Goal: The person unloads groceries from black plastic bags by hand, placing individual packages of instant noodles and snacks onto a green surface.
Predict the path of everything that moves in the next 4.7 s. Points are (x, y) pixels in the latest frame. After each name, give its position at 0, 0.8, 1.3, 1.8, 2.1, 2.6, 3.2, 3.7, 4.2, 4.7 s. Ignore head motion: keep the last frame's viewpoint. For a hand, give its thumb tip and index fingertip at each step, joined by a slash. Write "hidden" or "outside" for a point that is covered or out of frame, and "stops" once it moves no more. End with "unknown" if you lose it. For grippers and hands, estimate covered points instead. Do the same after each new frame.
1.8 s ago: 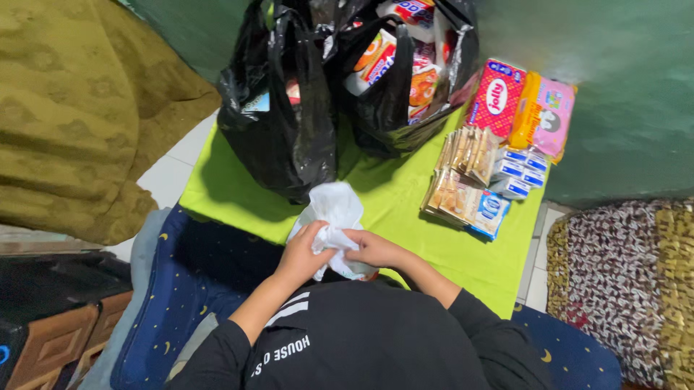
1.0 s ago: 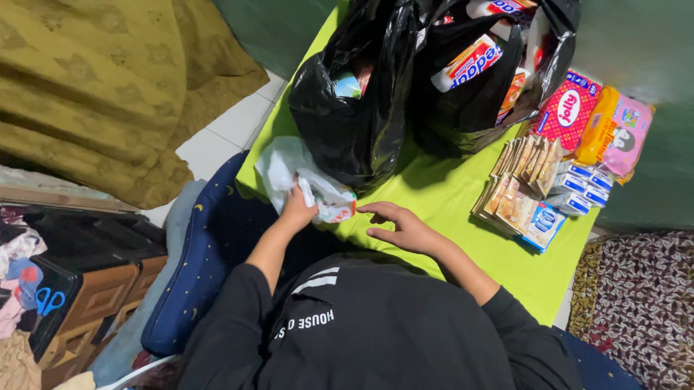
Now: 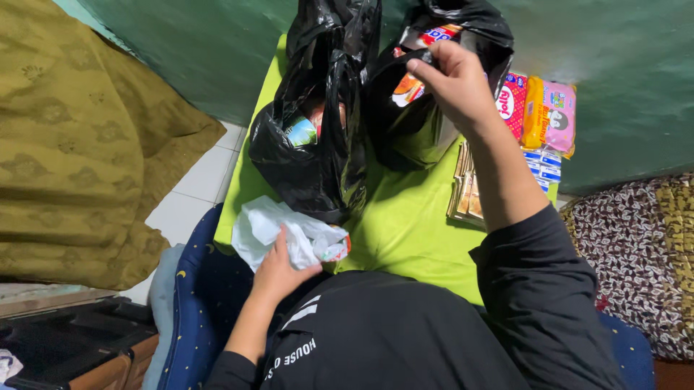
white plastic bag: (284, 235) (268, 212) (262, 207) (257, 215) (254, 215) (247, 221) stops
black plastic bag of noodles: (436, 92) (438, 141) (445, 161) (440, 164) (441, 165) (436, 169) (433, 178) (421, 185) (417, 181) (417, 189)
left hand: (315, 268)/(279, 223) (295, 234)/(271, 203) (282, 204)/(269, 201) (273, 243)/(256, 207) (261, 246)/(242, 215) (354, 241)/(347, 208) (363, 218)/(376, 201) (384, 212)/(372, 188) (330, 224)/(344, 216) (314, 221)/(328, 213)
right hand: (412, 67)/(415, 63) (463, 132)/(483, 142) (432, 205)/(455, 208) (413, 214)/(432, 216) (390, 227)/(414, 222) (390, 233)/(400, 214) (484, 141)/(500, 102) (449, 173)/(443, 157) (467, 134)/(465, 141) (470, 136)/(474, 149)

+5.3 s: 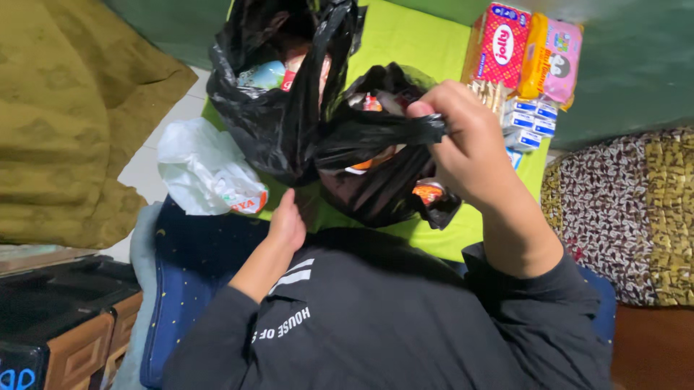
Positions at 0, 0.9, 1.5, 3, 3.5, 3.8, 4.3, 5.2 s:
black plastic bag of noodles: (388, 149) (408, 168) (433, 181) (429, 189) (428, 188) (427, 188) (423, 191) (400, 184)
stack of beige sachets: hidden (496, 213) (455, 200) (453, 171) stops
blue and white sachet pack: (501, 174) (501, 174) (501, 174) (501, 174) (501, 174) (501, 174) (501, 174) (484, 173)
left hand: (294, 192)/(304, 190) (408, 164)/(417, 175) (407, 159)/(417, 171) (383, 180)/(403, 169) (403, 169)/(415, 143) (414, 166)/(424, 132) (420, 173)/(423, 135) (379, 218)/(387, 177)
right hand: (415, 110)/(423, 115) (478, 175)/(498, 143) (428, 238)/(442, 197) (437, 191)/(431, 170) (454, 178)/(446, 154) (445, 190)/(456, 157) (456, 161)/(469, 138) (475, 183)/(491, 165)

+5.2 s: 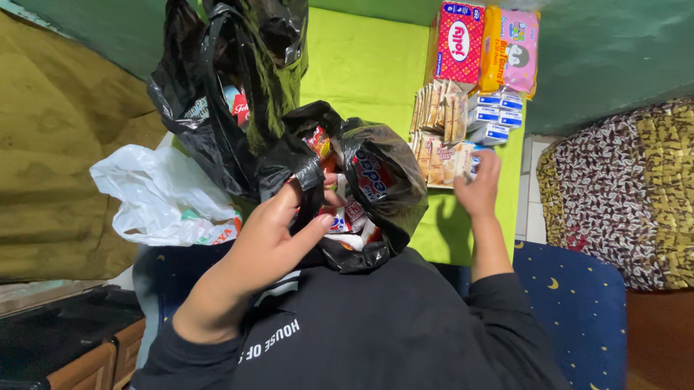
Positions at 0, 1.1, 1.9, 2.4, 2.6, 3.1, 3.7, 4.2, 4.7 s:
black plastic bag of noodles: (345, 186) (344, 189) (309, 196) (316, 188) (319, 186) (320, 183) (318, 179) (312, 179) (312, 183)
white Sedaap noodle packet: (342, 217) (342, 217) (284, 222) (347, 205) (504, 32) (399, 60) (396, 67) (403, 58) (406, 43)
left hand: (325, 221)/(331, 180) (307, 233)/(311, 211) (250, 231)/(248, 193) (246, 209)/(240, 168) (253, 208)/(252, 170) (257, 207)/(257, 175) (260, 211)/(262, 182) (256, 216)/(257, 186) (248, 220)/(250, 191)
right hand: (460, 174)/(473, 154) (459, 181)/(474, 161) (297, 231)/(299, 184) (381, 232)/(393, 168) (541, 75)/(557, 31) (404, 61)/(408, 65) (392, 74)/(392, 72) (367, 89)/(381, 73) (373, 79)/(382, 62)

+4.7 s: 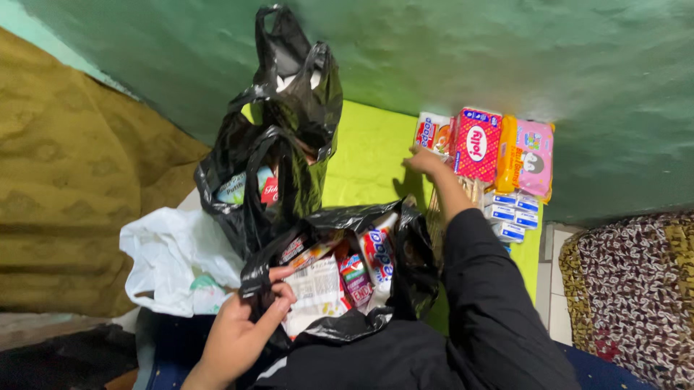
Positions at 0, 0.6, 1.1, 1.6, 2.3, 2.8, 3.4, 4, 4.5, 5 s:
black plastic bag of noodles: (347, 273) (341, 293) (335, 298) (336, 300) (343, 310) (352, 297) (354, 283) (354, 280) (346, 284) (342, 295)
red Sukses noodle packet: (309, 249) (322, 244) (331, 240) (329, 248) (339, 242) (424, 104) (395, 134) (392, 141) (395, 135) (391, 147)
left hand: (285, 304)/(290, 275) (292, 317)/(297, 299) (287, 307)/(306, 294) (291, 311)/(304, 291) (305, 301)/(281, 267) (279, 317)/(280, 284) (282, 314)/(279, 279) (284, 313)/(286, 276) (284, 325)/(278, 283) (330, 351)/(346, 323)
right hand: (401, 163)/(411, 148) (353, 308)/(342, 288) (335, 276)/(329, 251) (344, 235)/(337, 225) (379, 216)/(375, 203) (468, 115)/(468, 116) (412, 143)/(408, 143) (389, 181)/(371, 171) (396, 175)/(377, 158) (396, 276)/(381, 267)

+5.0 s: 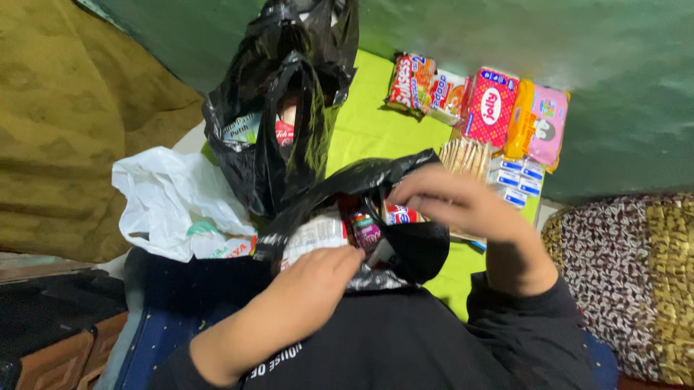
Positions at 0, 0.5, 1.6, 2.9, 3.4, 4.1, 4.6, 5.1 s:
black plastic bag of noodles: (358, 225) (366, 224) (361, 228) (369, 236) (366, 222) (359, 224) stops
white Sedaap noodle packet: (317, 238) (333, 233) (348, 231) (448, 74) (447, 83) (444, 95) stops
left hand: (342, 279)/(360, 253) (356, 263)/(365, 249) (333, 258)/(331, 223) (336, 232)/(335, 187) (316, 243)/(319, 205) (329, 314)/(342, 272) (315, 310)/(336, 278) (273, 238)/(274, 219)
right hand: (416, 208)/(402, 199) (402, 263)/(391, 234) (402, 257)/(402, 212) (478, 121)/(475, 105) (449, 92)/(450, 103) (437, 115)/(438, 104) (425, 94)/(420, 84) (374, 237)/(363, 223)

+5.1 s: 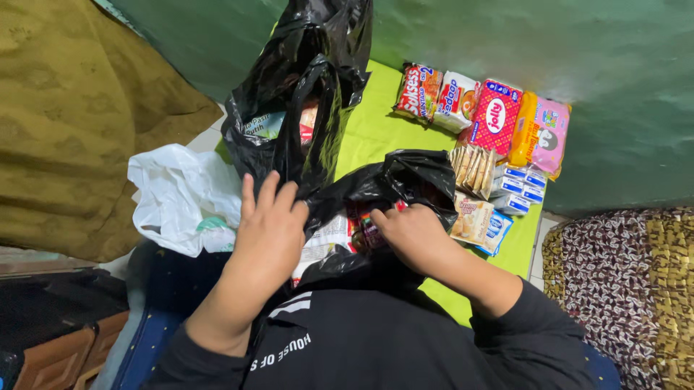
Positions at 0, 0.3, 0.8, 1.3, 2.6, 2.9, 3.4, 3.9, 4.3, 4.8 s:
black plastic bag of noodles: (374, 222) (372, 220) (375, 221) (370, 223) (363, 223) (359, 218) (363, 218) (361, 227) (368, 227) (378, 223)
red and white fried noodle packet: (325, 244) (327, 245) (325, 239) (360, 214) (423, 87) stops
left hand: (297, 230)/(300, 211) (303, 219)/(297, 195) (314, 225)/(310, 192) (318, 194)/(318, 168) (325, 230)/(330, 200) (326, 228)/(331, 198) (332, 234)/(337, 203) (337, 252)/(329, 252) (343, 259)/(340, 238) (375, 231)/(359, 196)
right hand: (392, 234)/(381, 220) (358, 249)/(344, 230) (351, 248)/(336, 238) (402, 195)/(394, 183) (441, 101)/(438, 98) (429, 111)/(424, 110) (428, 107)/(420, 109) (376, 220)/(365, 212) (391, 249)/(393, 228) (407, 245)/(406, 223)

